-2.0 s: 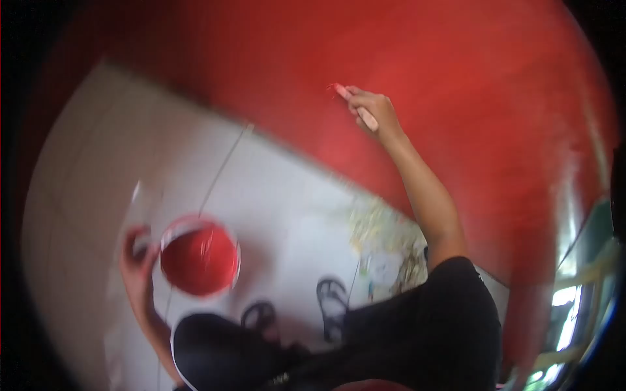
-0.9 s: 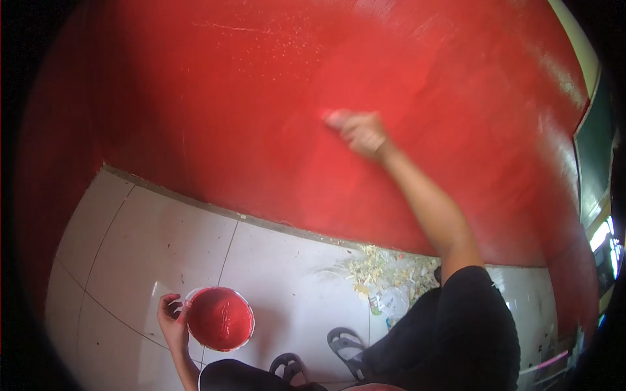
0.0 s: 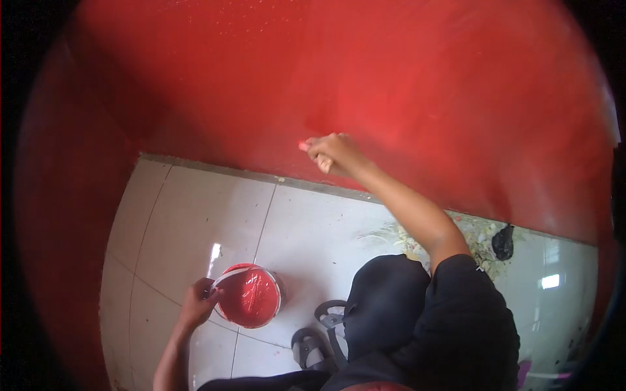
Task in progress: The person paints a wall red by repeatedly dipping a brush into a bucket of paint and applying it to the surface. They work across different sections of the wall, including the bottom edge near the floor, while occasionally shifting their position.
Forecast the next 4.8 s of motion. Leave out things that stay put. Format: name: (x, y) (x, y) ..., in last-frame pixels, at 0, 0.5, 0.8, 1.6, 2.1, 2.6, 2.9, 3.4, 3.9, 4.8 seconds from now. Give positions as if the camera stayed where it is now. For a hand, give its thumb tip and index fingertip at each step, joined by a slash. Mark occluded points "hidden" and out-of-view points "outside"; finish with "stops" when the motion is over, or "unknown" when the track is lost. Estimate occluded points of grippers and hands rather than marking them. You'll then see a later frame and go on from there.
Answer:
wide paintbrush with wooden handle: (315, 152) (552, 68) (382, 144) (264, 147) (343, 7) (340, 85) (402, 65) (229, 119) (198, 118) (320, 158)
left hand: (221, 291)/(217, 288) (236, 284)/(226, 292) (234, 285)/(231, 298) (170, 306)/(188, 298) (171, 308)/(191, 299) (247, 171)/(205, 113) (287, 145)/(250, 92) (182, 264)/(174, 244) (185, 289)/(178, 284) (176, 291)/(173, 287)
right hand: (319, 159)/(319, 159) (524, 38)/(530, 44) (377, 155)/(377, 159) (262, 156)/(257, 151) (291, 22)/(281, 21) (326, 89)/(337, 103) (386, 63)/(415, 91) (231, 133)/(237, 129) (201, 120)/(191, 126) (316, 165)/(316, 163)

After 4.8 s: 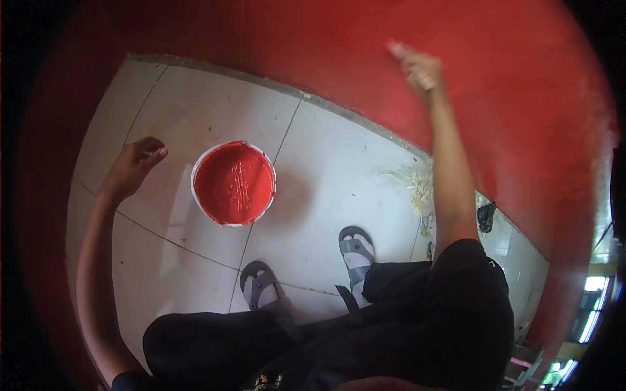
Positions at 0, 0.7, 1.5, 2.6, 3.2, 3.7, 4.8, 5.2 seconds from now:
wide paintbrush with wooden handle: (406, 57) (338, 119) (223, 185) (245, 169) (287, 141) (332, 120) (316, 111) (341, 90)
white bucket of red paint: (234, 183) (234, 183) (234, 183) (234, 183) (235, 185) (218, 182) (213, 205) (211, 213)
left hand: (167, 150)/(161, 151) (187, 180)/(182, 170) (174, 170)/(181, 172) (195, 199)/(193, 195) (206, 198)/(204, 179) (180, 199)/(192, 188) (179, 238)/(189, 236) (194, 231)/(198, 214)
right hand: (400, 61)/(398, 61) (343, 125)/(341, 125) (228, 190)/(231, 191) (246, 182)/(253, 174) (295, 144)/(319, 130) (346, 115)/(363, 112) (329, 110)/(348, 104) (347, 91)/(367, 94)

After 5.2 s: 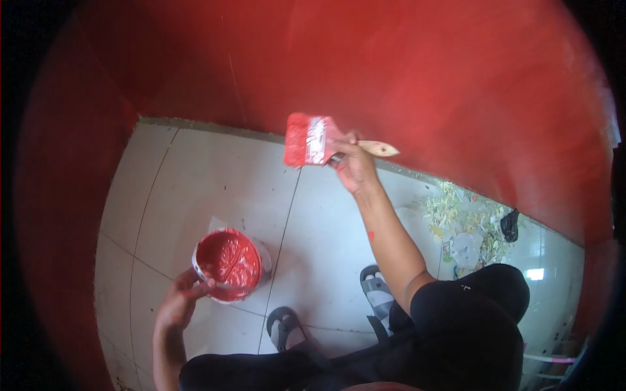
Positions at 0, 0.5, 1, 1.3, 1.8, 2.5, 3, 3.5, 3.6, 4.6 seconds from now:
wide paintbrush with wooden handle: (328, 142) (372, 71) (408, 73) (389, 101) (388, 125) (384, 142) (385, 178) (456, 138) (438, 133) (386, 88)
white bucket of red paint: (230, 265) (221, 275) (229, 273) (230, 271) (231, 268) (233, 269) (234, 271) (237, 272) (236, 271) (222, 272)
left hand: (212, 281)/(216, 267) (189, 288)/(195, 284) (182, 286)/(192, 283) (181, 284)/(192, 282) (179, 285)/(191, 285) (177, 283)/(189, 284) (174, 284)/(187, 282) (175, 282)/(190, 278) (175, 281)/(190, 278) (174, 288)/(187, 282)
right hand: (333, 142)/(353, 141) (362, 86)/(364, 89) (396, 58)/(393, 58) (385, 99)/(385, 97) (385, 132)/(382, 128) (383, 148)/(382, 144) (382, 186)/(380, 184) (448, 134)/(446, 132) (435, 140)/(434, 136) (378, 89)/(373, 82)

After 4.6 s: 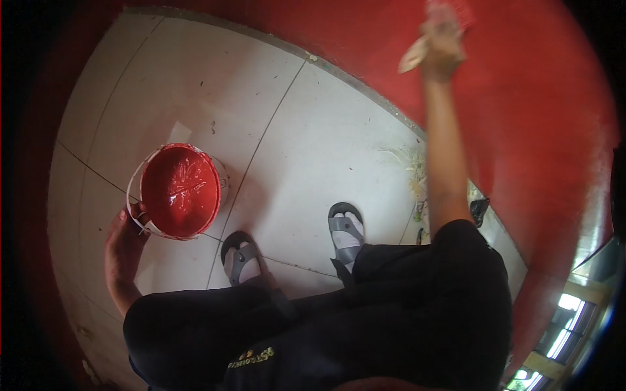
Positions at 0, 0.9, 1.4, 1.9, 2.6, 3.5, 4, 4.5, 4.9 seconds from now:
wide paintbrush with wooden handle: (438, 29) hidden (467, 4) (531, 1) hidden outside (351, 81) (357, 78) (368, 56)
left hand: (121, 211)/(137, 203) (118, 209)/(135, 204) (115, 213)/(132, 206) (113, 216)/(129, 213) (112, 207)/(130, 200) (110, 200)/(131, 207) (113, 204)/(133, 206) (113, 202)/(133, 204) (114, 209)/(134, 204)

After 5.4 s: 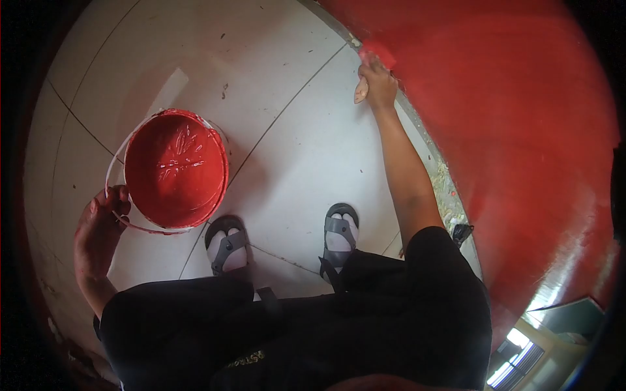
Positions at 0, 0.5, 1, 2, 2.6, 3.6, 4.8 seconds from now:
wide paintbrush with wooden handle: (372, 66) (467, 59) (394, 68) (485, 83) (423, 53) (539, 48) hidden
white bucket of red paint: (176, 171) (177, 172) (175, 173) (170, 183) (164, 189) (161, 190) (158, 189)
left hand: (91, 201)/(117, 195) (89, 194)/(113, 193) (90, 200)/(114, 195) (101, 209)/(112, 181) (91, 214)/(97, 185) (85, 207)/(91, 184) (83, 199)/(93, 186)
right hand: (368, 72)/(365, 71) (453, 55)/(453, 58) (393, 71)/(391, 72) (484, 88)/(482, 82) (413, 51)/(415, 40) (543, 58)/(536, 51) unknown

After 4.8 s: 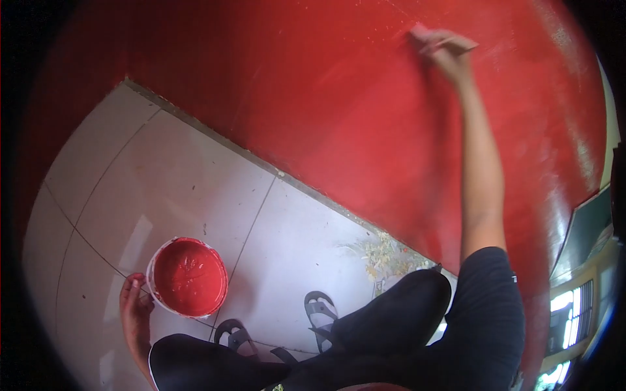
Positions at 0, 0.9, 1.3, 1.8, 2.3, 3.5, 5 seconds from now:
wide paintbrush with wooden handle: (435, 39) (284, 202) (202, 256) (195, 268) (201, 268) (251, 184) (363, 98)
white bucket of red paint: (189, 278) (182, 281) (179, 285) (173, 287) (177, 282) (142, 220) (145, 180)
left hand: (135, 279)/(139, 275) (149, 294)/(140, 281) (148, 292)/(141, 281) (141, 289)/(142, 282) (152, 291)/(139, 271) (105, 175)/(105, 185) (116, 141)/(110, 163)
right hand: (428, 39)/(429, 45) (282, 201)/(285, 204) (202, 259)/(213, 254) (194, 274)/(198, 273) (201, 276)/(208, 273) (264, 189)/(270, 185) (371, 102)/(384, 113)

